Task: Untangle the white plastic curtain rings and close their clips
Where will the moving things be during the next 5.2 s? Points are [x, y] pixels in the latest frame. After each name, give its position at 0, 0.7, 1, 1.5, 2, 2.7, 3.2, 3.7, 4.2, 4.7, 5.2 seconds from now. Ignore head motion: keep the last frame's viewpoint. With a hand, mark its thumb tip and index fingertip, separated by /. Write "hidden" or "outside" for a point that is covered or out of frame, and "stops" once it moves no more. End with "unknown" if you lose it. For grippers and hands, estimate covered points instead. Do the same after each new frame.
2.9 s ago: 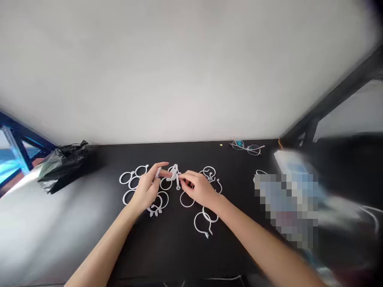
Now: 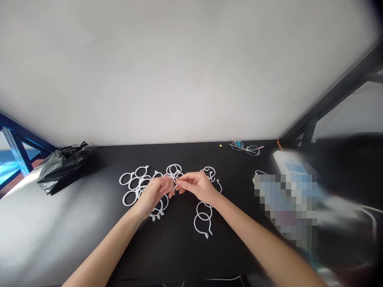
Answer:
left hand: [169, 175]/[159, 192] [168, 174]/[158, 191] [168, 174]/[157, 189] [168, 175]/[169, 183] [171, 179]/[177, 179] [176, 181]/[176, 188] [179, 189]/[176, 188] [179, 188]/[177, 185] [178, 185]/[176, 183] [185, 195]/[184, 192] [201, 222]/[200, 219]
right hand: [177, 184]/[175, 185] [175, 187]/[172, 190] [176, 185]/[172, 186] [177, 185]/[176, 182] [176, 190]/[179, 185] [176, 193]/[177, 186] [182, 174]/[183, 177] [181, 177]/[181, 181] [180, 182]/[180, 188] [185, 175]/[185, 178] [193, 167]/[193, 170]

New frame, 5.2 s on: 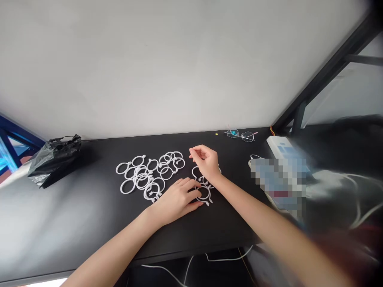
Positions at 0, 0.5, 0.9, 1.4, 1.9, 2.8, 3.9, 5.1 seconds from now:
white plastic curtain ring: [202, 184] [187, 170] [181, 171] [177, 166] [176, 163] [170, 170] [168, 171] hidden
white plastic curtain ring: [203, 194] [203, 194] [203, 194] [203, 194] [203, 194] [203, 194] [201, 191] [184, 162]
left hand: [201, 202]/[199, 200] [190, 179]/[190, 184] [185, 173]/[186, 180] [179, 169]/[179, 182] [178, 165]/[176, 162] [175, 172]/[175, 167] [196, 199]/[192, 202] [180, 168]/[178, 168]
right hand: [190, 150]/[191, 154] [193, 151]/[190, 153] [180, 165]/[178, 166] [181, 156]/[179, 164] [182, 156]/[181, 161] [190, 145]/[187, 149] [190, 148]/[187, 154] [183, 155]/[181, 162]

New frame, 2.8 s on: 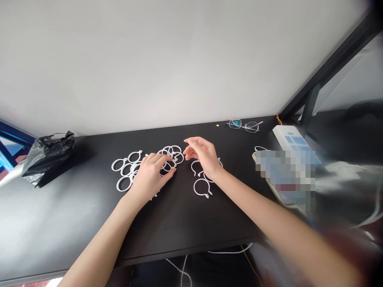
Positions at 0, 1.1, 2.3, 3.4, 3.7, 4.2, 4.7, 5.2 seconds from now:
white plastic curtain ring: [202, 187] [199, 190] [177, 159] [177, 162] stops
left hand: [173, 168]/[173, 162] [196, 197]/[192, 199] [178, 164]/[176, 163] [181, 167]/[177, 161] [180, 167]/[175, 163] [181, 168]/[173, 168] stops
right hand: [188, 139]/[185, 143] [188, 141]/[185, 148] [179, 150]/[179, 157] [178, 153]/[175, 162] [179, 156]/[172, 163] [180, 157]/[171, 161] [177, 158]/[171, 160] [178, 155]/[172, 164]

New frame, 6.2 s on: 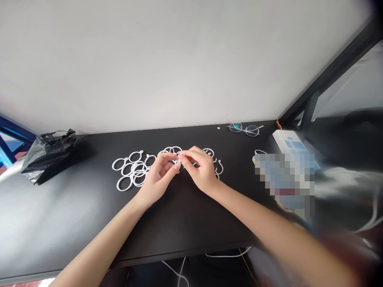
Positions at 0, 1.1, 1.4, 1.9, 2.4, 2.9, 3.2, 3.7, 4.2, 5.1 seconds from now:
white plastic curtain ring: [178, 160] [178, 164] [177, 164] [174, 160] [164, 163] hidden hidden hidden hidden hidden
white plastic curtain ring: [198, 170] [198, 170] [198, 170] [198, 170] [198, 170] [198, 170] [196, 171] [189, 171] [179, 164] [179, 161]
left hand: [179, 164]/[179, 159] [183, 168]/[187, 161] [182, 168]/[185, 166] [178, 164]/[178, 155] [168, 164]/[168, 156] [187, 180]/[192, 170] [198, 193]/[204, 183] [189, 178]/[193, 178] [175, 160]/[174, 162] [182, 167]/[182, 160]
right hand: [182, 158]/[177, 158] [178, 159]/[178, 162] [177, 159]/[180, 164] [179, 157]/[177, 159] [190, 148]/[188, 151] [207, 133]/[207, 135] [207, 134]/[207, 135] [198, 140]/[196, 142] [175, 168]/[171, 164] [181, 157]/[179, 160]

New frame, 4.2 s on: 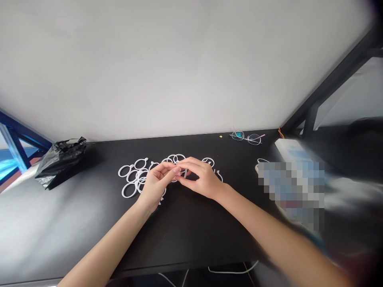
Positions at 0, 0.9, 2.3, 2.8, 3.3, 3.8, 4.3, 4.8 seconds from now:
white plastic curtain ring: hidden hidden hidden hidden hidden [193, 169] [189, 171] [180, 171]
left hand: [179, 168]/[178, 170] [186, 175]/[186, 168] [181, 178]/[181, 168] [180, 177]/[180, 168] [179, 177]/[180, 168] [179, 176]/[179, 168] [180, 175]/[182, 161] [180, 174]/[184, 173]
right hand: [179, 176]/[175, 172] [185, 165]/[182, 168] [192, 165]/[194, 172] [187, 168]/[191, 174] [189, 173]/[181, 171] [190, 167]/[182, 169] [192, 167]/[181, 173] [188, 172]/[179, 180]

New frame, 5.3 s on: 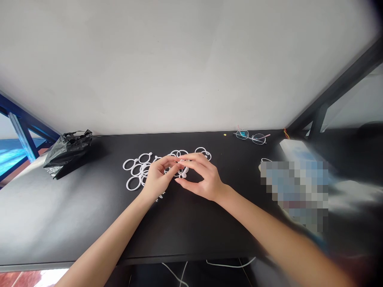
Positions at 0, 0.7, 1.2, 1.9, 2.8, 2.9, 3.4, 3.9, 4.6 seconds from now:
white plastic curtain ring: [183, 170] [183, 165] [181, 165] [170, 164] hidden hidden hidden hidden hidden
left hand: [181, 164]/[183, 161] [185, 167]/[188, 157] [186, 170]/[187, 161] [179, 167]/[175, 158] [178, 169]/[176, 159] [178, 169]/[177, 159] [180, 173]/[182, 163] stops
right hand: [180, 178]/[178, 166] [191, 166]/[181, 157] [191, 164]/[180, 158] [189, 167]/[187, 169] [189, 171]/[186, 173] stops

